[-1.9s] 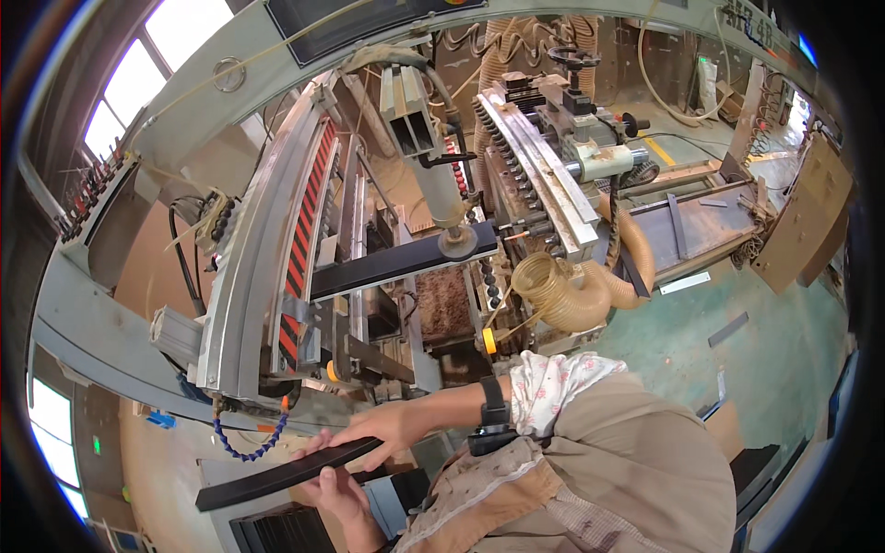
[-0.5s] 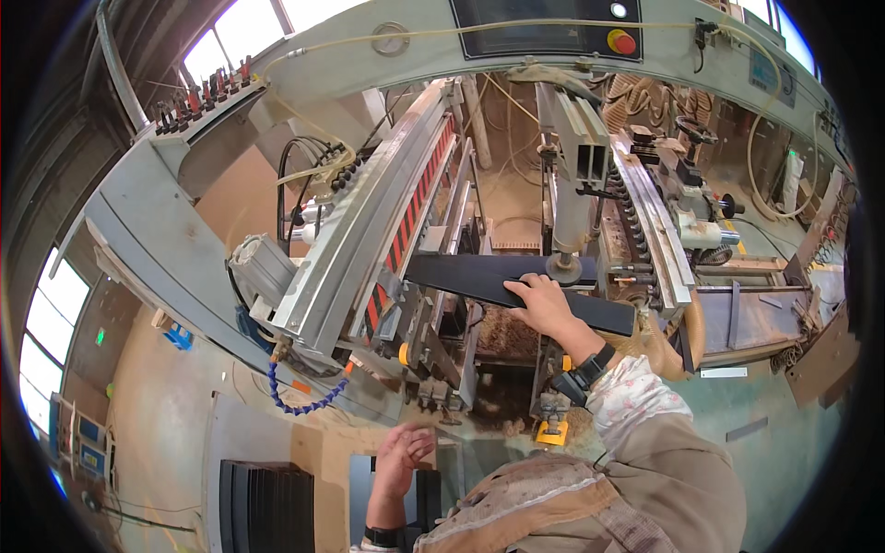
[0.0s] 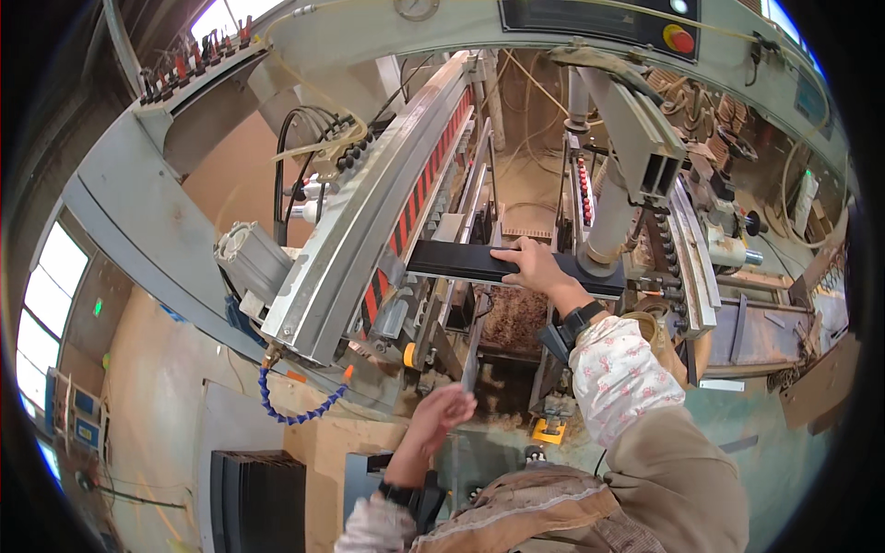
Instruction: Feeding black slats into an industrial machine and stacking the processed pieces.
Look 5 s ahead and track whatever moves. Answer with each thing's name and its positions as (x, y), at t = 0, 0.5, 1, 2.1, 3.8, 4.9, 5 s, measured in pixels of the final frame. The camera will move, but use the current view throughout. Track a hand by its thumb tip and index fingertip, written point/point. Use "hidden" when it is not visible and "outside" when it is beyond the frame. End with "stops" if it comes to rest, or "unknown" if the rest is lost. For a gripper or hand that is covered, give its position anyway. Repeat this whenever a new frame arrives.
black slat: (509, 274) (484, 339) (270, 516) (241, 510) hidden hidden hidden
black slat: (512, 263) (525, 271) (505, 254) hidden (529, 274) stops
black slat: hidden hidden hidden (377, 498) (407, 454) (528, 349) (535, 336)
left hand: (454, 389)/(462, 384) (515, 351)/(523, 349) (270, 527)/(273, 521) (384, 490)/(365, 477) (314, 452)/(313, 422) (347, 473)/(355, 462) (351, 472)/(358, 462)
right hand: (507, 282)/(494, 252) (522, 289)/(507, 260) (527, 269)/(503, 238) (550, 258)/(541, 232) (460, 480)/(418, 448) (535, 371)/(528, 338) (539, 360)/(532, 329)

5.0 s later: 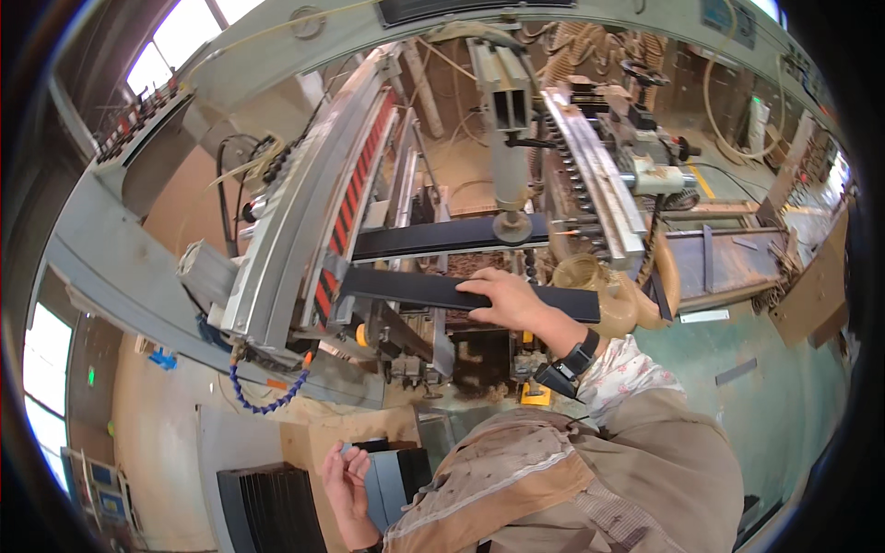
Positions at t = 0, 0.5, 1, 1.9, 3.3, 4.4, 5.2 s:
black slat: (449, 235) (449, 235) (468, 310) (251, 543) (257, 530) (257, 530) hidden
black slat: (467, 293) (447, 234) (460, 270) (439, 227) hidden hidden (449, 233)
black slat: hidden hidden hidden hidden (380, 494) (362, 500) (242, 504)
left hand: (332, 455)/(337, 445) (363, 424)/(370, 416) (454, 306)/(462, 304) outside/(254, 547) (385, 479)/(379, 483) (382, 492)/(352, 468) (217, 519)/(194, 514)
right hand: (476, 314)/(463, 287) (447, 248)/(433, 228) (455, 292)/(431, 268) (457, 236)/(432, 212) (474, 223)/(464, 198) (482, 226)/(465, 208) (379, 308)/(385, 281)

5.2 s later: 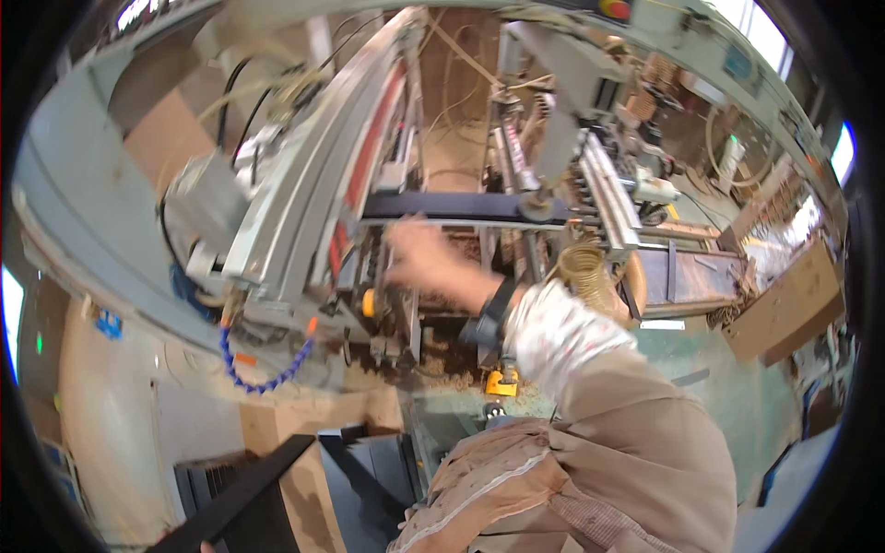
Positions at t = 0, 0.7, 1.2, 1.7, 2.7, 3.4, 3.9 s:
black slat: (463, 207) (463, 207) (463, 207) (463, 207) (303, 492) (206, 538) (202, 532)
black slat: (221, 509) (512, 287) (491, 218) (487, 219) (451, 202) (467, 193) (459, 210)
left hand: (195, 530)/(164, 524) (353, 406)/(347, 384) (378, 427)/(383, 417) (434, 322)/(431, 314) (302, 514)/(303, 503) outside/(240, 552) outside
right hand: (390, 274)/(397, 246) (505, 316)/(489, 277) (481, 236)/(475, 211) (455, 239)/(436, 215) (467, 214)/(442, 187) (462, 206)/(452, 176) (395, 373)/(389, 371)

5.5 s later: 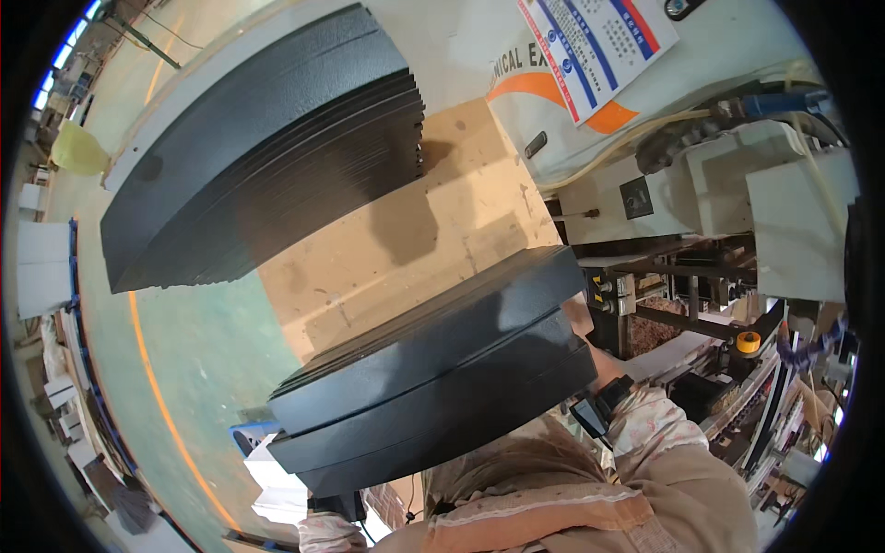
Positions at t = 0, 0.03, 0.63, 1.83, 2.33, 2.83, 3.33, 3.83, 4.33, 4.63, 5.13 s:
black slat: (779, 386) (779, 386) (779, 386) (779, 386) (779, 386) (734, 414) (560, 440) (181, 140) (217, 121) (217, 121) hidden
black slat: hidden hidden (429, 410) (765, 444) (779, 380) (766, 403) (775, 368) (776, 355) (775, 357) (777, 362) (771, 380)
stack of black slats: (436, 373) (436, 373) (463, 349) stops
left hand: (283, 450)/(294, 443) (283, 449)/(294, 442) (285, 461)/(266, 448) (724, 455)/(722, 429) (711, 411)/(704, 394) (720, 420)/(713, 418) (485, 399)/(503, 383) (170, 155)/(179, 156) (189, 134)/(205, 138) (438, 381)/(439, 365) (463, 418)/(485, 362)
right hand: (560, 326)/(541, 338) (558, 326)/(539, 337) (556, 317)/(536, 320) (747, 450)/(768, 435) (764, 372)/(783, 354) (749, 396)/(769, 374) (762, 371)/(783, 350) (763, 370)/(782, 347) (764, 367)/(781, 348) (768, 367)/(785, 348) (775, 352)/(775, 347)

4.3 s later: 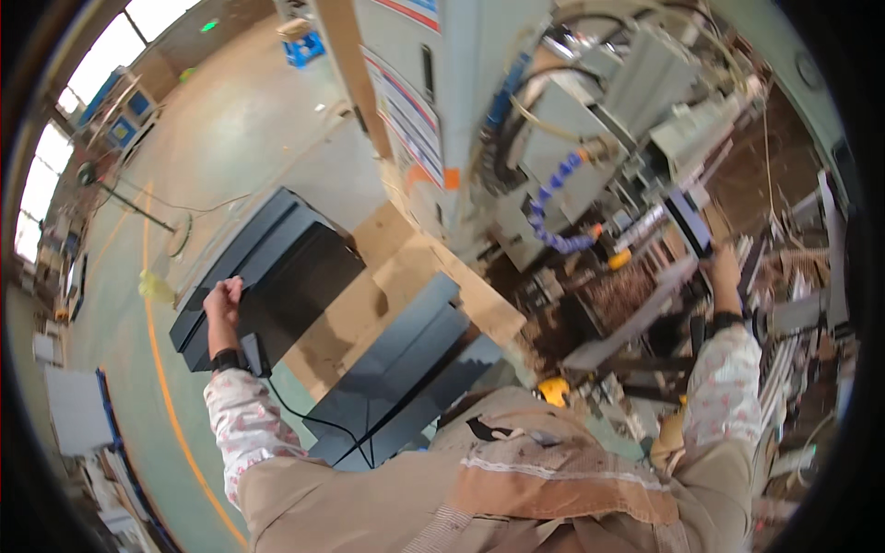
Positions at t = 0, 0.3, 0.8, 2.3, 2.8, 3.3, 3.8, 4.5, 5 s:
black slat: (712, 253) (712, 255) (712, 272) (724, 282) (724, 282) (724, 282) (724, 282) (682, 303) (468, 359)
black slat: hidden hidden (437, 382) (668, 375) (677, 364) (691, 354) (720, 303) (711, 295) (706, 254)
left hand: (218, 277)/(229, 278) (385, 367)/(385, 360) (433, 406)/(427, 359) (545, 359)/(535, 326) (521, 372)/(514, 342) (512, 372)/(508, 343) (538, 368)/(539, 353) (684, 317)/(681, 314) (453, 358)/(464, 357)
right hand: (704, 268)/(712, 242) (703, 265)/(712, 239) (698, 249)/(698, 245) (639, 386)/(662, 334) (651, 366)/(668, 328) (667, 354)/(683, 322) (700, 301)/(714, 278) (690, 292)/(698, 258) (695, 268)/(702, 233)

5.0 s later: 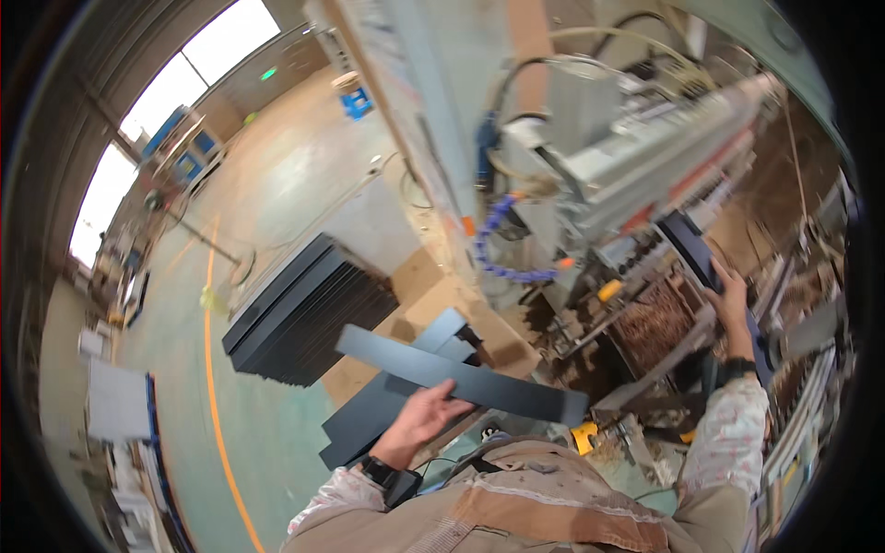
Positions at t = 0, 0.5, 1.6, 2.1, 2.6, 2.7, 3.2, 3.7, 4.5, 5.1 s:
black slat: (456, 380) (285, 301) hidden hidden hidden hidden hidden hidden hidden hidden
black slat: (719, 279) (729, 294) (726, 307) (726, 307) (724, 304) (724, 300) (732, 291) (738, 289) (730, 287) (719, 281)
left hand: (447, 380)/(459, 381) (298, 334)/(292, 323) (510, 170)/(506, 172) (513, 168)/(506, 166) (402, 340)/(410, 332) (393, 335)/(401, 325) (235, 517)/(342, 542) (216, 468)/(283, 498) (257, 517)/(341, 540) (476, 400)/(468, 387)
right hand: (709, 296)/(714, 257) (711, 297)/(718, 258) (567, 252)/(538, 254) (559, 258)/(533, 264) (719, 321)/(728, 284) (717, 314)/(723, 278) (722, 307)/(725, 267) (728, 299)/(733, 262) (720, 297)/(728, 267) (713, 287)/(721, 262)

